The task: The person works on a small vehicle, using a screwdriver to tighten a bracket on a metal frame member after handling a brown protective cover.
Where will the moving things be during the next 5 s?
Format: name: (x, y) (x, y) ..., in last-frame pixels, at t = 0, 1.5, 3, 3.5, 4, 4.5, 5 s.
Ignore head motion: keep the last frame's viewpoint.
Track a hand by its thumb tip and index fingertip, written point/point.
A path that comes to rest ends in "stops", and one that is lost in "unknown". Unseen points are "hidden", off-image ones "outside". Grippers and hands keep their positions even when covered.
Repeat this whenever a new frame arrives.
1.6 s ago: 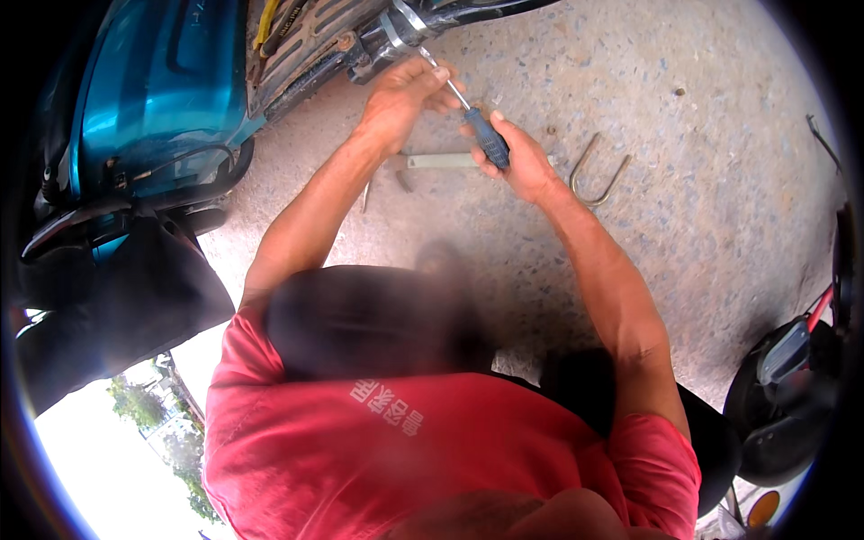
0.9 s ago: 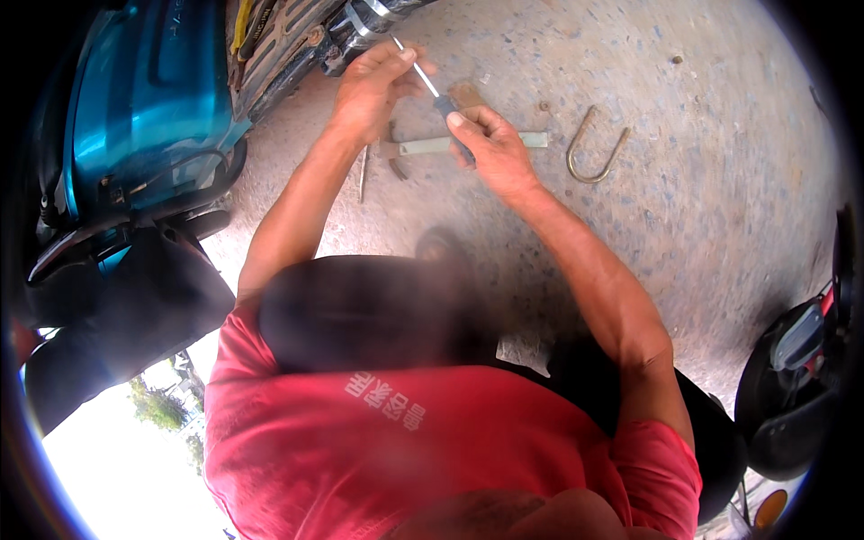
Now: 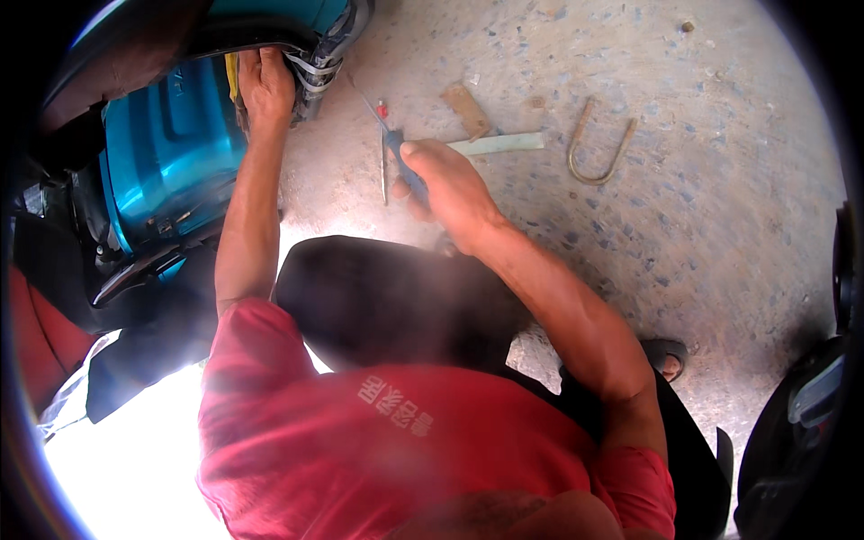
screwdriver with dark blue handle: (394, 140) (403, 132) (406, 126) (403, 122) (411, 120) (396, 48) (411, 119)
left hand: (265, 38)/(269, 25) (251, 61)/(260, 54) (264, 44)/(274, 39) (263, 44)/(274, 39) (265, 48)/(271, 43) (272, 47)/(277, 42) (266, 50)/(271, 43)
right hand: (410, 143)/(398, 160) (431, 132)/(396, 153) (437, 124)/(397, 143) (415, 129)/(394, 150) (422, 115)/(407, 138) (386, 60)/(398, 88) (423, 121)/(411, 154)

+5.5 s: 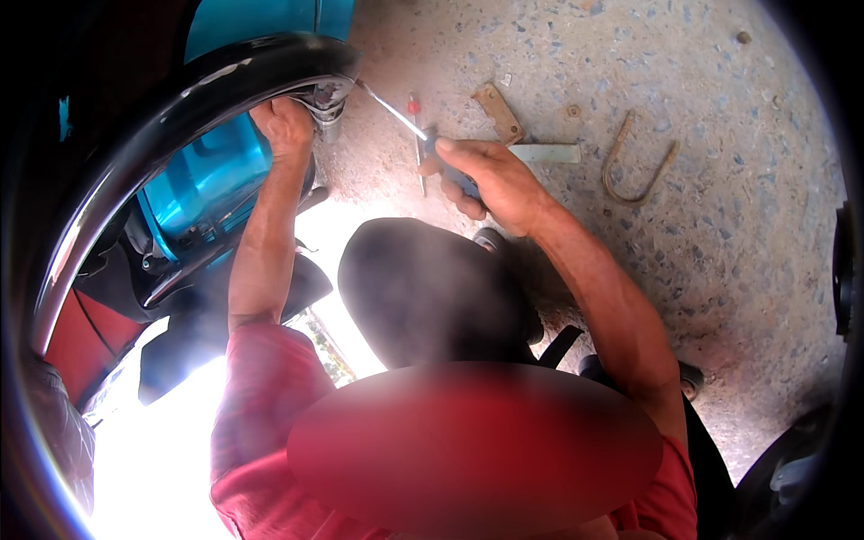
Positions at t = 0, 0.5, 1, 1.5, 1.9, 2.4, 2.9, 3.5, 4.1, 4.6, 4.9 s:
screwdriver with dark blue handle: (431, 143) (428, 141) (433, 137) (434, 137) (430, 139) (437, 133) (434, 138) (434, 140) (432, 134) (428, 135) (444, 127)
right hand: (442, 145)/(428, 177) (442, 137)/(426, 175) (433, 152)/(443, 148) (442, 144)/(432, 153) (443, 136)/(428, 160) (435, 145)/(446, 139) (434, 155)/(425, 156) (445, 131)/(420, 153) (435, 140)/(430, 141) (430, 142)/(422, 140) (437, 135)/(441, 119)

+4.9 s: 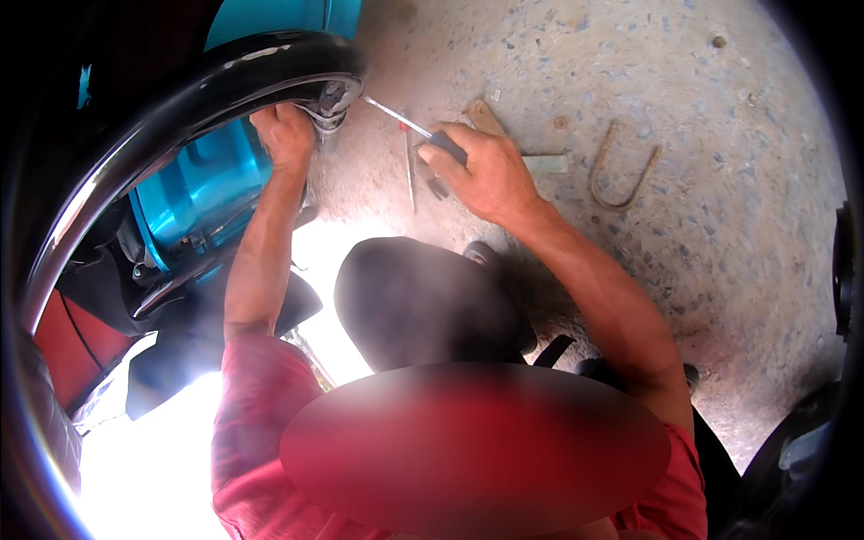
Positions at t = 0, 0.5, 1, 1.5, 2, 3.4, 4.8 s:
screwdriver with dark blue handle: (439, 139) (427, 150) (424, 154) (421, 156) (429, 129) (419, 154) (430, 145)
right hand: (433, 146)/(435, 132) (430, 151)/(409, 156) (429, 161)/(407, 160) (429, 162)/(407, 165) (417, 139)/(421, 138) (419, 163)/(401, 166) (437, 148)/(435, 159)

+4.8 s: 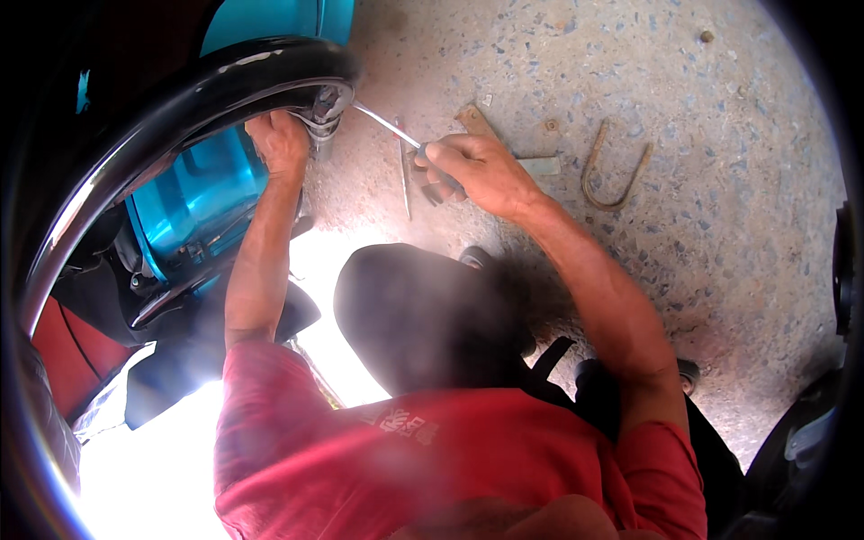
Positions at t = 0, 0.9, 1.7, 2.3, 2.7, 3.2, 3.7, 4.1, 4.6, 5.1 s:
screwdriver with dark blue handle: (424, 150) (429, 146) (418, 158) (420, 157) (423, 154) (432, 144) (426, 149) (423, 153) (438, 139) (466, 170)
left hand: (272, 96)/(277, 81) (273, 92)/(280, 80) (272, 94)/(280, 80) (269, 91)/(276, 80) (270, 90)/(275, 81) (272, 93)/(277, 80) (271, 92)/(275, 78) (271, 84)/(280, 77) (274, 75)/(272, 67) (279, 70)/(280, 60)
right hand: (431, 153)/(429, 163) (428, 157)/(431, 153) (418, 171)/(420, 170) (421, 171)/(429, 162) (430, 160)/(428, 166) (437, 153)/(442, 135) (426, 160)/(435, 149) (426, 154)/(424, 168) (431, 156)/(444, 139) (463, 185)/(478, 170)

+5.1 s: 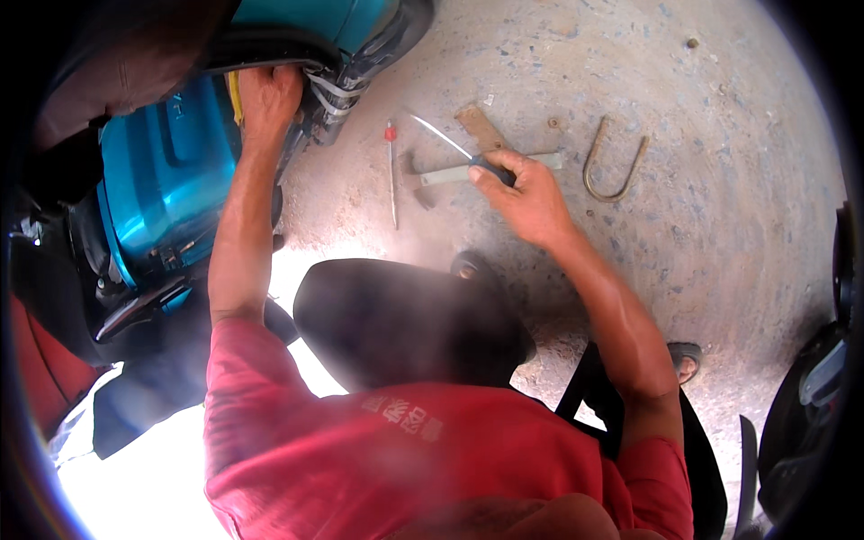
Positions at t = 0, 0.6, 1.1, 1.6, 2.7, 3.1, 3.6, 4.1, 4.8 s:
screwdriver with dark blue handle: (477, 162) (525, 175) (453, 182) (427, 163) (405, 149) (412, 143) (409, 144) (418, 138) (422, 135)
left hand: (290, 48)/(290, 42) (304, 43)/(315, 33) (280, 40)/(288, 29) (276, 56)/(270, 37) (274, 61)/(273, 48) (277, 56)/(278, 44) stops
right hand: (477, 175)/(486, 164) (528, 189)/(525, 192) (466, 185)/(450, 195) (437, 173)/(423, 185) (412, 159)/(399, 171) (409, 160)/(428, 156) (417, 158)/(402, 155) (436, 137)/(417, 144) (441, 136)/(422, 141)

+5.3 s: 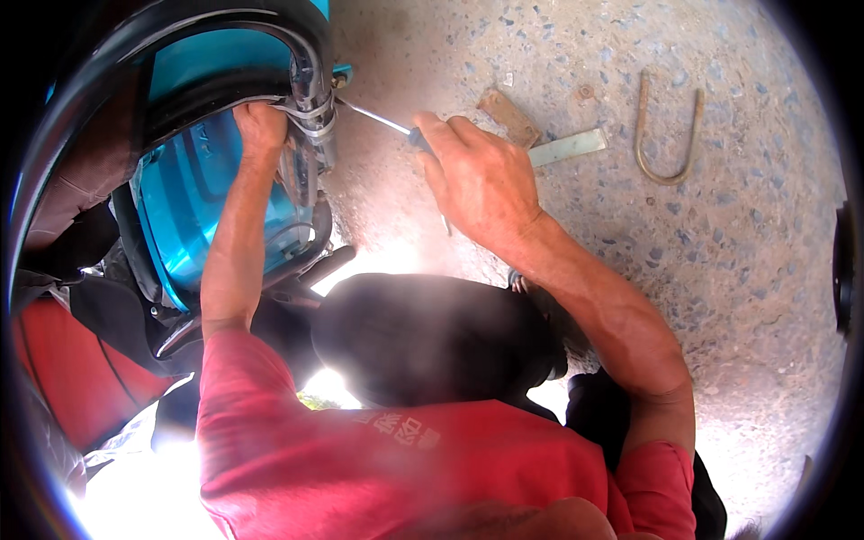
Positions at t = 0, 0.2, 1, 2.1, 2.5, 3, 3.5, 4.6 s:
right hand: (427, 157)/(431, 128) (417, 161)/(425, 141) (431, 139)/(422, 152) (446, 138)/(438, 115) (433, 150)/(437, 139) (429, 154)/(434, 152) (422, 160)/(426, 173) (432, 142)/(441, 124)

